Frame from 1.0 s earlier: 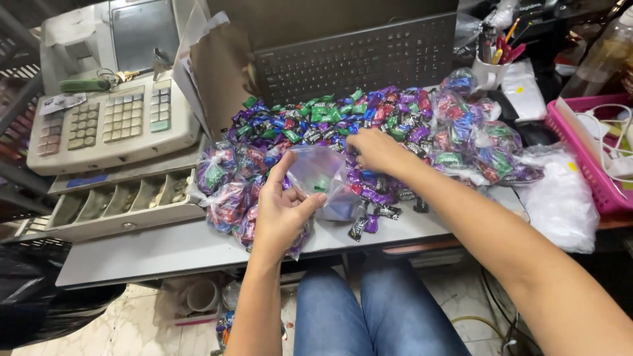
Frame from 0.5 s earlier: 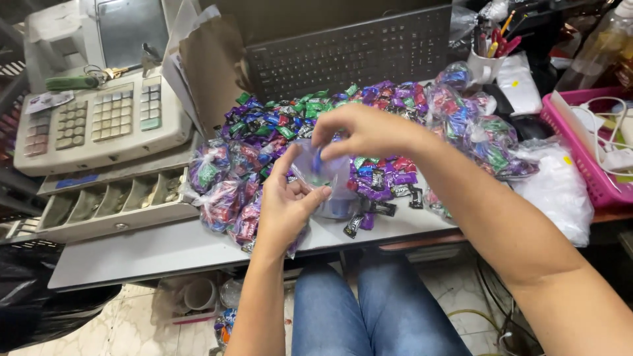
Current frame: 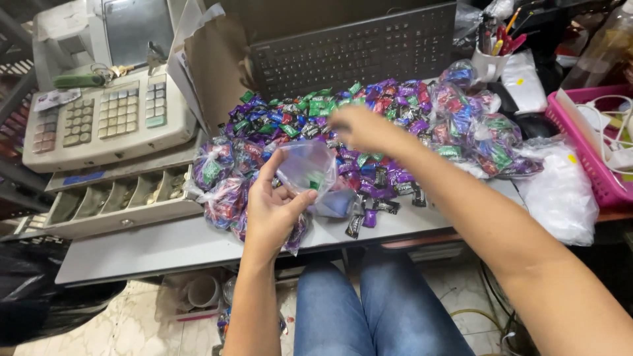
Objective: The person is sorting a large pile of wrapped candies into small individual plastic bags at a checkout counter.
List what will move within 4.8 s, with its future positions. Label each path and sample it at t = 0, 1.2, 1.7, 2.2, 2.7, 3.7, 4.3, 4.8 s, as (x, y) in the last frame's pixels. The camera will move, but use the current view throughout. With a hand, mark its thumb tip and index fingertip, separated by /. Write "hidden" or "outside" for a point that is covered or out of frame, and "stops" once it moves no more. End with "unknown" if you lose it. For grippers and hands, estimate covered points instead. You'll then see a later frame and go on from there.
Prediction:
small clear plastic bag of candies: (316, 179) (320, 176) (331, 174) (308, 211) (323, 201) (320, 219) (334, 279) (334, 280)
left hand: (316, 194)/(276, 150) (317, 185)/(279, 149) (319, 174)/(317, 135) (278, 193)/(288, 167) (313, 186)/(305, 148) (334, 215)/(372, 210) (361, 286)/(367, 290) (367, 307)/(366, 307)
right hand: (338, 135)/(327, 128) (371, 148)/(358, 141) (366, 160)/(348, 144) (389, 171)/(376, 166) (343, 140)/(338, 134) (327, 268)/(346, 265) (402, 281)/(383, 262) (388, 327)/(384, 321)

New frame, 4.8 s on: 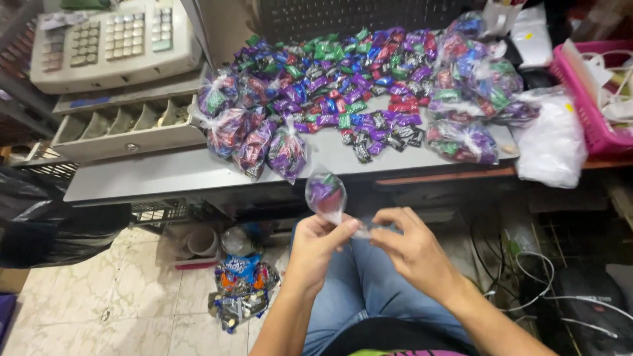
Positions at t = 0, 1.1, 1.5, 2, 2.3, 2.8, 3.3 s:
small clear plastic bag of candies: (326, 198) (393, 268) (389, 257) (388, 238) (383, 230) (401, 262) (502, 108)
left hand: (356, 223)/(355, 224) (378, 244)/(394, 226) (379, 241)/(384, 235) (382, 245)/(377, 249) (380, 243)/(388, 238) (397, 244)/(388, 258) (396, 196)/(388, 180)
right hand: (374, 240)/(371, 235) (393, 234)/(403, 229) (389, 247)/(397, 245) (385, 246)/(394, 242) (388, 240)/(386, 236) (411, 231)/(408, 235) (501, 119)/(517, 94)

